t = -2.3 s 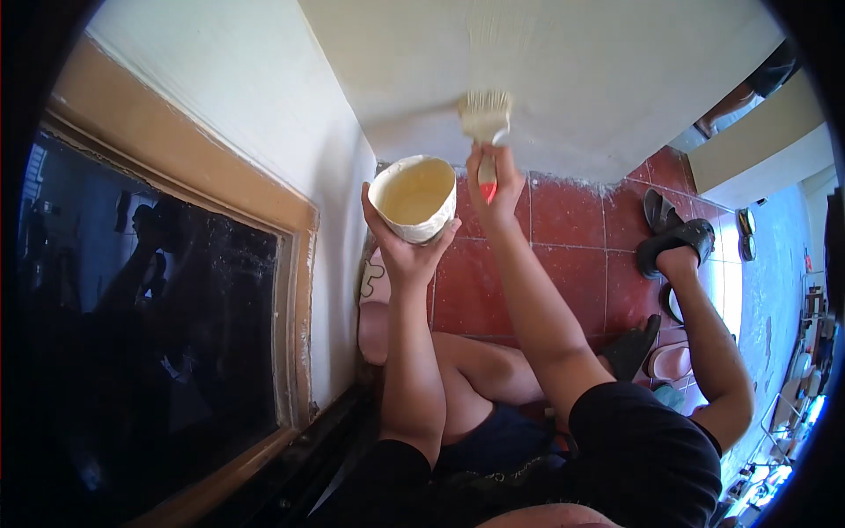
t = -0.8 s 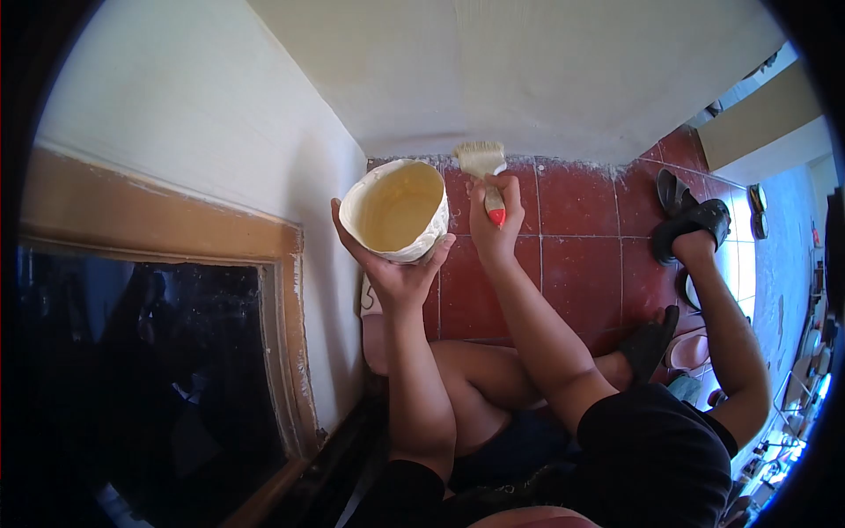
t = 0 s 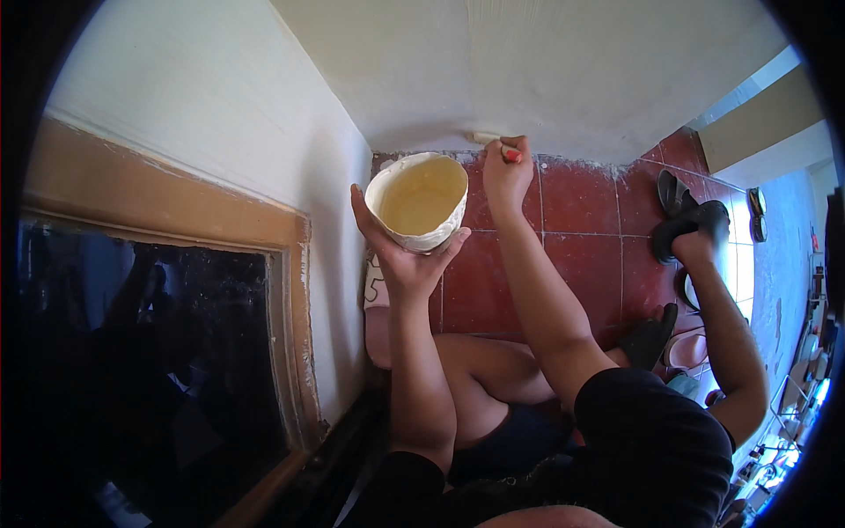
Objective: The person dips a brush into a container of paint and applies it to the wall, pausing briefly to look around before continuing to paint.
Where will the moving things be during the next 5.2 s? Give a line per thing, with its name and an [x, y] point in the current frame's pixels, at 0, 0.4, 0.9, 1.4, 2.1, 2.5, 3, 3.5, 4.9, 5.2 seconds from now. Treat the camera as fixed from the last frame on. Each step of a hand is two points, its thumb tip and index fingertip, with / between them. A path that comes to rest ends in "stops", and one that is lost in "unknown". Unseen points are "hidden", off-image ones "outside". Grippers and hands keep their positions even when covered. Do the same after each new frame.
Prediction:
cream paint container: [417, 201] [423, 199] [421, 199] [429, 199] [414, 198] [412, 200] [400, 196] [402, 200] [392, 202] [387, 201]
paintbrush with red-tipped handle: [496, 145] [545, 96] [505, 137] outside outside [527, 102] [473, 20] [451, 10] [458, 135] [472, 83]
left hand: [466, 232]/[351, 188] [472, 232]/[357, 188] [464, 231]/[352, 191] [477, 231]/[361, 184] [462, 227]/[345, 187] [458, 227]/[345, 189] [448, 220]/[332, 193] [451, 226]/[335, 192] [443, 227]/[324, 197] [444, 223]/[316, 199]
right hand: [493, 143]/[500, 144] [527, 103]/[547, 102] [496, 137]/[503, 135] outside outside [521, 109]/[540, 97] [479, 61]/[469, 41] [471, 24]/[468, 16] [471, 153]/[463, 144] [471, 121]/[461, 109]

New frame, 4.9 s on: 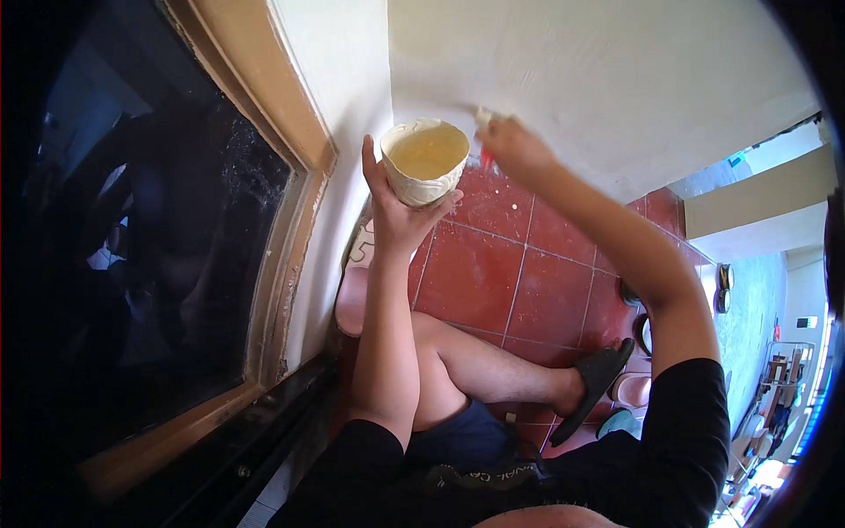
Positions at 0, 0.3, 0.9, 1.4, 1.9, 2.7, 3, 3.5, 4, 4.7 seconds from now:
paintbrush with red-tipped handle: [485, 133] [520, 89] [492, 121] [473, 173] [471, 173] [492, 131] [490, 152] [484, 142] [475, 178] [535, 96]
right hand: [491, 151]/[486, 142] [509, 118]/[506, 105] [496, 142]/[488, 128] [471, 191]/[468, 183] [471, 192]/[463, 180] [499, 157]/[487, 139] [480, 178]/[479, 168] [489, 162]/[482, 149] [473, 199]/[467, 189] [528, 138]/[523, 122]

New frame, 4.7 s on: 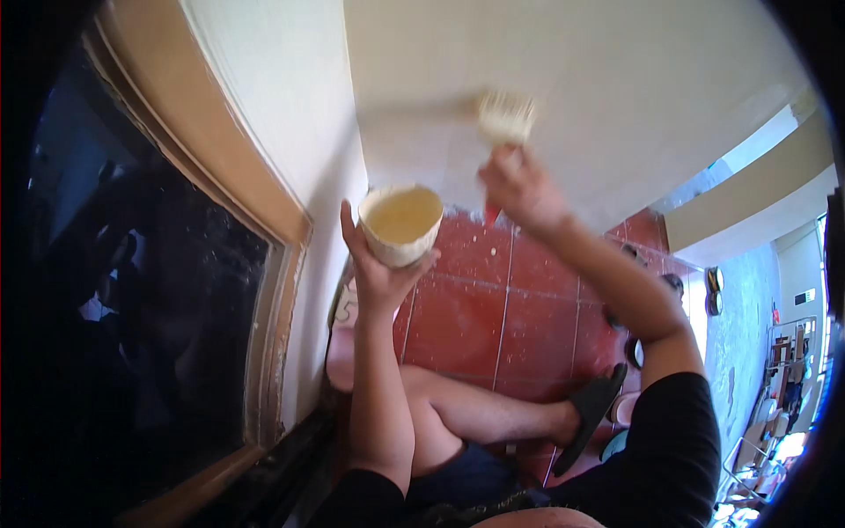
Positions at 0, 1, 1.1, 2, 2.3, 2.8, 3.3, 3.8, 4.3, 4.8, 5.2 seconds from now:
cream paint container: [400, 223] [407, 226] [407, 227] [401, 225] [402, 225] [399, 223] [396, 222] [395, 222] [393, 223] [397, 217] [457, 253]
paintbrush with red-tipped handle: [502, 145] [479, 176] [508, 131] [578, 63] [484, 138] [544, 130] [474, 227] [467, 205] [455, 206] [507, 168] [720, 264]
left hand: [438, 254]/[341, 205] [442, 257]/[348, 204] [439, 259]/[347, 206] [438, 257]/[339, 205] [441, 257]/[342, 203] [437, 255]/[336, 204] [434, 253]/[335, 203] [433, 252]/[336, 201] [434, 256]/[336, 203] [430, 247]/[337, 198] [491, 287]/[396, 224]
right hand: [498, 188]/[491, 173] [499, 185]/[488, 172] [515, 150]/[502, 133] [533, 42]/[524, 24] [481, 174]/[472, 155] [523, 119]/[509, 98] [475, 248]/[469, 238] [474, 221]/[464, 210] [460, 224]/[454, 213] [510, 182]/[505, 171] [721, 281]/[724, 265]

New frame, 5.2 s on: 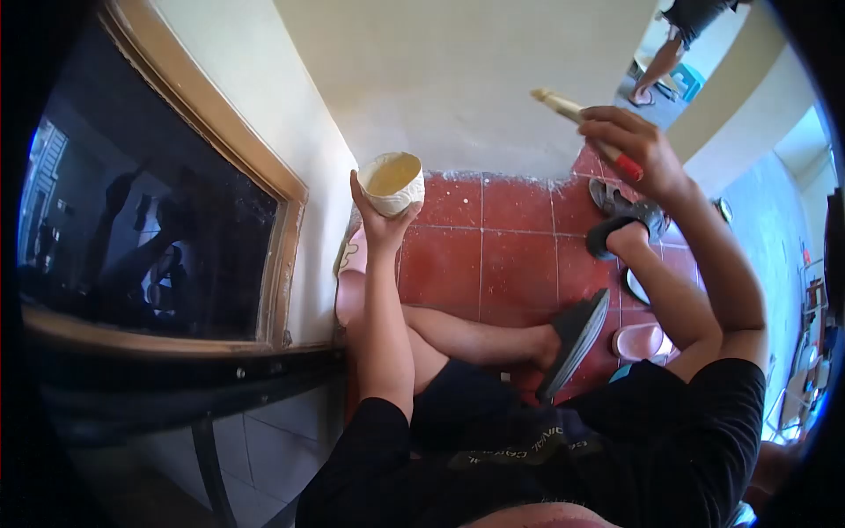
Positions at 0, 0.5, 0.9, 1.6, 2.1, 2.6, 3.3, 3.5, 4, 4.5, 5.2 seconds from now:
cream paint container: [392, 183] [417, 189] [507, 242] [533, 166] [696, 223] [756, 193] [706, 175] [699, 170] [677, 148] [654, 133] [649, 133]
paintbrush with red-tipped handle: [585, 128] [809, 285] [813, 257] [731, 130] [759, 167] [751, 167] [711, 178] [706, 178] [710, 170] [709, 169] [700, 170]
left hand: [421, 203]/[351, 173] [448, 245]/[382, 151] [528, 311]/[510, 221] [562, 211]/[534, 138] [708, 278]/[672, 187] [759, 237]/[744, 155] [710, 207]/[687, 141] [702, 201]/[679, 134] [675, 190]/[661, 104] [658, 171]/[631, 89] [653, 177]/[628, 93]
right hand: [599, 144]/[588, 127] [799, 260]/[806, 249] [811, 283]/[815, 262] [737, 143]/[736, 136] [769, 180]/[765, 169] [761, 177]/[757, 170] [722, 184]/[718, 179] [717, 183]/[713, 178] [725, 177]/[716, 173] [724, 181]/[713, 179] [713, 179]/[703, 176]

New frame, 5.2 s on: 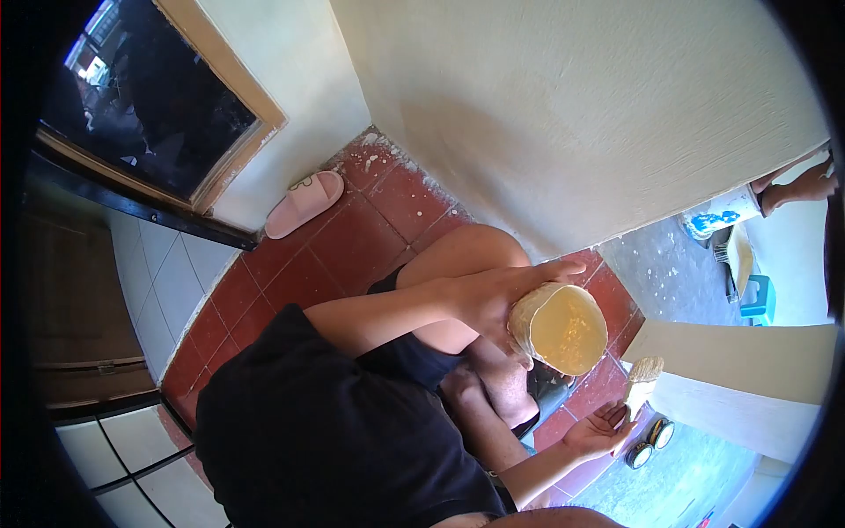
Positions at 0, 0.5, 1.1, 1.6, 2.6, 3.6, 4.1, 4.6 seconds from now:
cream paint container: [558, 327] [556, 328] [553, 349] [572, 438] [616, 487] [532, 520] outside [282, 512]
paintbrush with red-tipped handle: [635, 400] [629, 410] [610, 468] [607, 492] [619, 489] [617, 461] outside outside
left hand: [515, 367]/[582, 265] [523, 364]/[583, 265] [513, 393]/[576, 289] [520, 471]/[611, 385] [563, 522]/[650, 446] outside/[562, 481] outside/[330, 518] [274, 520]/[280, 483]
right hand: [635, 423]/[631, 408] [628, 436]/[627, 419] [599, 494]/[600, 479] [594, 515]/[593, 501] [612, 511]/[620, 496] [613, 482]/[619, 465] outside outside

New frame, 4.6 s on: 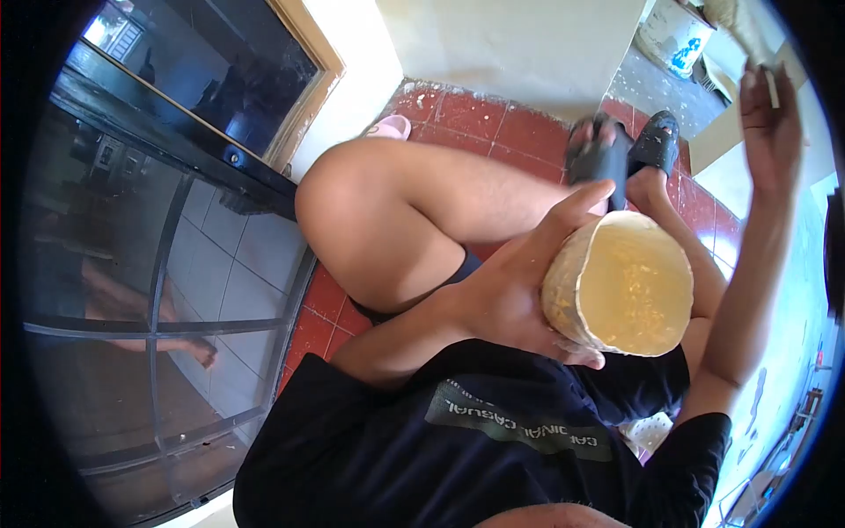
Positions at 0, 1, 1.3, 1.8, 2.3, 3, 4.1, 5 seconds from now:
cream paint container: [618, 282] [356, 60] [375, 66] [366, 74] [369, 73] [367, 75] [372, 82] [376, 81]
paintbrush with red-tipped handle: [757, 48] [463, 72] [455, 77] [446, 77] [449, 78] [438, 3] outside [440, 10]
left hand: [586, 378]/[599, 181] [377, 78]/[345, 56] [390, 81]/[360, 62] [379, 88]/[353, 71] [381, 86]/[353, 68] [379, 86]/[352, 70] [383, 99]/[355, 73] [392, 97]/[362, 70]
right hand: [778, 79]/[765, 61] [464, 76]/[461, 67] [457, 81]/[453, 74] [447, 78]/[441, 72] [455, 80]/[448, 75] [440, 8]/[433, 1] outside [443, 23]/[429, 10]

